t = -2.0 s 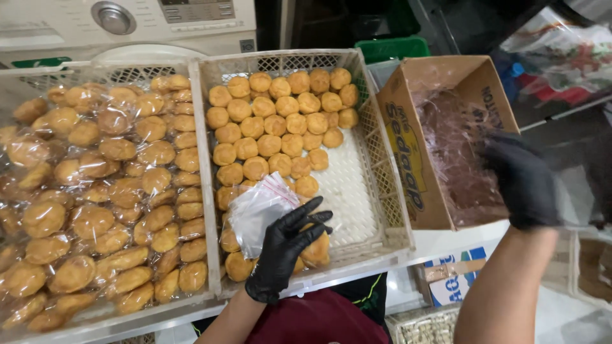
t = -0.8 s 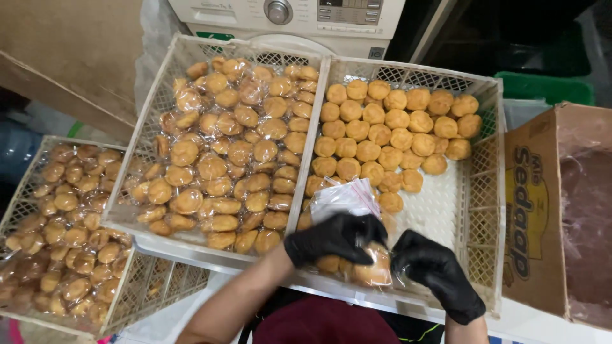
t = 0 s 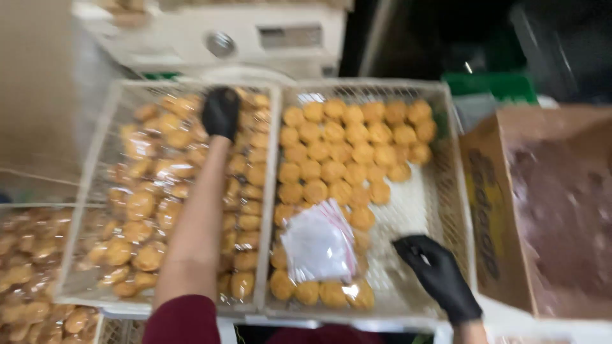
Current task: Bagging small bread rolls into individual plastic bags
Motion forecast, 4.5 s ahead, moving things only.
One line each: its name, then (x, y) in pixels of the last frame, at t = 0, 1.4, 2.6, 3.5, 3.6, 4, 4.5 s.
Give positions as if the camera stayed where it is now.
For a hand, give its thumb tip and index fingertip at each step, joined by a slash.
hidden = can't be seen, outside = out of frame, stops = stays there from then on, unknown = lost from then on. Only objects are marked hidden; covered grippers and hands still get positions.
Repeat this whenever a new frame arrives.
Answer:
round golden bread roll: (380, 192) (381, 191) (369, 241) (356, 274) (352, 278) (346, 279) (339, 282)
small clear plastic bag: hidden (316, 278) (348, 253) (343, 274) (339, 278) stops
left hand: (236, 94)/(232, 90) (334, 275)/(341, 263) (349, 255)/(349, 237) (358, 286)/(348, 252) (357, 290)/(349, 256) (358, 292)/(351, 255) (361, 292)/(358, 257)
right hand: (401, 250)/(394, 243) (379, 191)/(387, 183) (379, 234)/(385, 234) (367, 276)/(361, 254) (365, 278)/(356, 257) (367, 281)/(354, 266) (362, 283)/(350, 280)

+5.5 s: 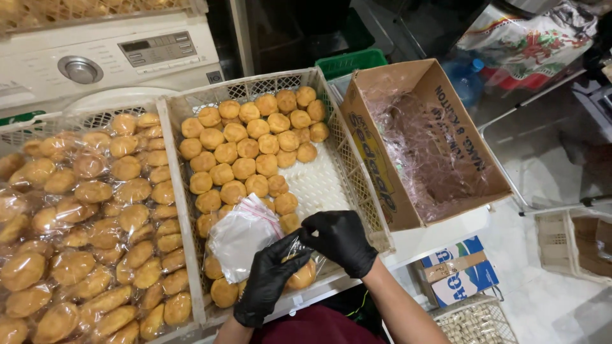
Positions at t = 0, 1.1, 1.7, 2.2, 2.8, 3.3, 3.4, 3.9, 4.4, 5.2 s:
round golden bread roll: (300, 268) (289, 252) (285, 248) (290, 251) (292, 244) (275, 279) (251, 281) (69, 264) hidden hidden
small clear plastic bag: (300, 260) (290, 254) (286, 251) (290, 251) (292, 243) (276, 279) (252, 278) (69, 264) hidden hidden
left hand: (308, 257)/(302, 229) (298, 245)/(293, 219) (301, 246)/(289, 217) (286, 240)/(278, 210) (277, 225)/(282, 210) (267, 272)/(268, 256) (240, 279)/(237, 243) (113, 273)/(108, 255) (142, 249)/(140, 227) (272, 235)/(263, 209)
right hand: (305, 231)/(304, 233) (329, 239)/(331, 233) (318, 245)/(318, 243) (458, 162)/(456, 161) (307, 239)/(308, 219) (295, 259)/(290, 268) (290, 257)/(287, 263) (306, 221)/(299, 218) (307, 233)/(304, 220) (311, 232)/(308, 217)

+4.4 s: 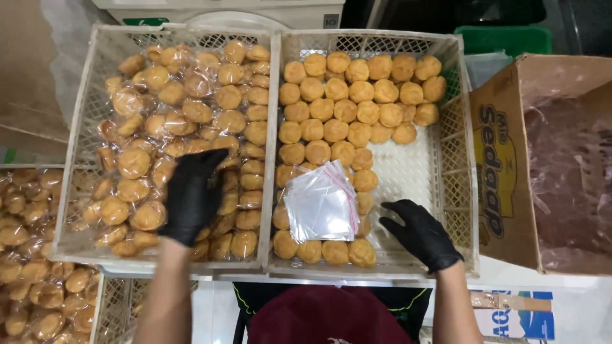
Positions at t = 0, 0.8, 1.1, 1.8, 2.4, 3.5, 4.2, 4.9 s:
round golden bread roll: (404, 134) (404, 134) (404, 134) (408, 136) (401, 157) (372, 201) (365, 237) (375, 247)
small clear plastic bag: hidden (339, 202) (360, 217) (340, 209) (343, 206) (366, 210) (371, 242) (382, 248)
left hand: (230, 179)/(233, 158) (359, 213)/(359, 184) (373, 221)/(368, 187) (351, 207)/(355, 198) (352, 202)/(354, 195) (363, 215)/(356, 190) (380, 246)/(379, 213) (387, 239)/(389, 205)
right hand: (384, 219)/(383, 204) (386, 218)/(388, 202) (382, 222)/(375, 198) (399, 145)/(414, 127) (392, 170)/(403, 147) (384, 214)/(389, 192) (383, 239)/(373, 229) (397, 207)/(395, 212)

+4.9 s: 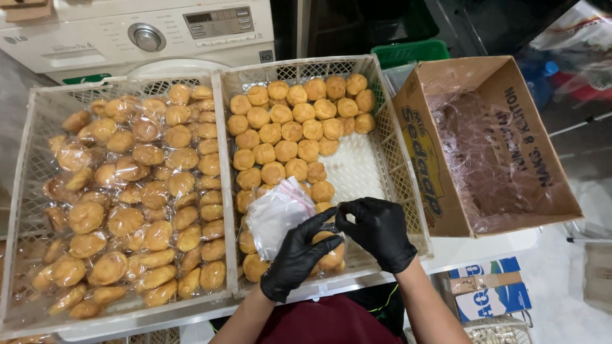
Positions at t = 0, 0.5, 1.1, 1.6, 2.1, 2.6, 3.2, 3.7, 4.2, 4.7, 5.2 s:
round golden bread roll: (328, 248) (325, 244) (315, 237) (300, 236) (306, 229) (298, 229) (162, 90) (155, 95) stops
small clear plastic bag: (329, 246) (326, 244) (318, 234) (301, 231) (306, 226) (300, 228) (162, 90) (155, 95) stops
left hand: (339, 240)/(337, 209) (327, 232)/(330, 201) (313, 216)/(328, 207) (294, 210)/(308, 193) (291, 211)/(300, 201) (306, 228)/(305, 203) (169, 102)/(168, 90) (236, 128)/(236, 108) (274, 195)/(263, 180) (268, 196)/(270, 181) (290, 220)/(277, 191)
right hand: (343, 209)/(341, 213) (519, 156)/(527, 158) (341, 239)/(343, 221) (338, 210)/(328, 196) (325, 219)/(315, 209) (342, 216)/(327, 222) (537, 199)/(528, 219) (516, 124)/(515, 111) (508, 143)/(508, 124) (417, 189)/(406, 190) (296, 215)/(298, 200)

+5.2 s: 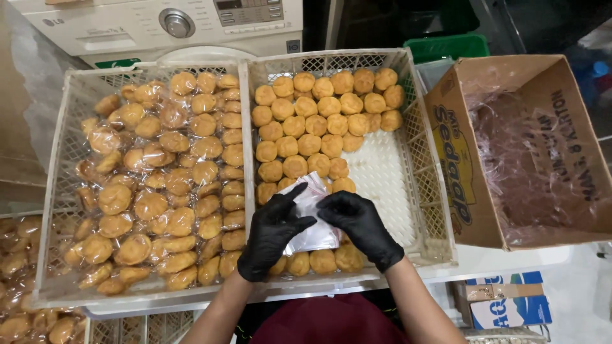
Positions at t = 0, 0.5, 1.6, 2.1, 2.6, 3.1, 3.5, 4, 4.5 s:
round golden bread roll: (359, 123) (359, 123) (359, 124) (336, 187) (327, 199) (322, 196) (318, 204) (311, 214) (313, 227)
small clear plastic bag: (308, 208) (272, 197) (303, 192) (312, 192) (321, 202) (313, 204) (313, 207) (311, 213) (314, 224)
stack of clear plastic bags: (308, 216) (301, 214) (299, 229) stops
left hand: (312, 219)/(299, 189) (280, 207)/(260, 193) (306, 195)/(301, 184) (310, 202)/(308, 188) (317, 202)/(309, 187) (324, 214)/(307, 192) (331, 217)/(314, 190) (331, 219)/(317, 195) (322, 214)/(316, 188)
right hand: (317, 214)/(320, 198) (322, 203)/(329, 187) (353, 131)/(367, 120) (343, 184)/(353, 173) (337, 186)/(341, 181) (329, 208)/(331, 187) (325, 211)/(324, 191) (329, 215)/(322, 212) (322, 204)/(324, 197)

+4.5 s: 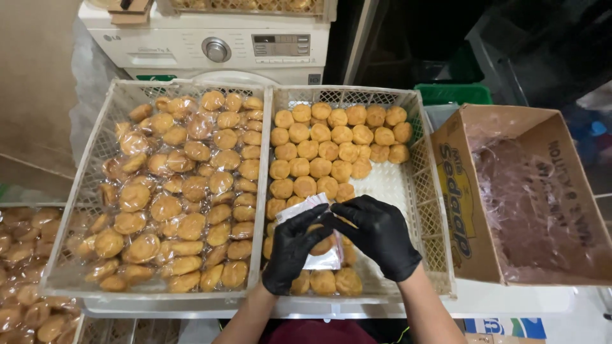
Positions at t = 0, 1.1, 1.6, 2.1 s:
round golden bread roll: (320, 240) (360, 273) (365, 276) (333, 263)
small clear plastic bag: (321, 237) (359, 272) (366, 271) (337, 261)
left hand: (329, 229)/(326, 204) (363, 269)/(370, 242) (371, 271)/(375, 245) (339, 258)/(342, 233)
right hand: (331, 218)/(333, 212) (405, 231)/(409, 226) (376, 247)/(375, 233) (488, 223)/(479, 212)

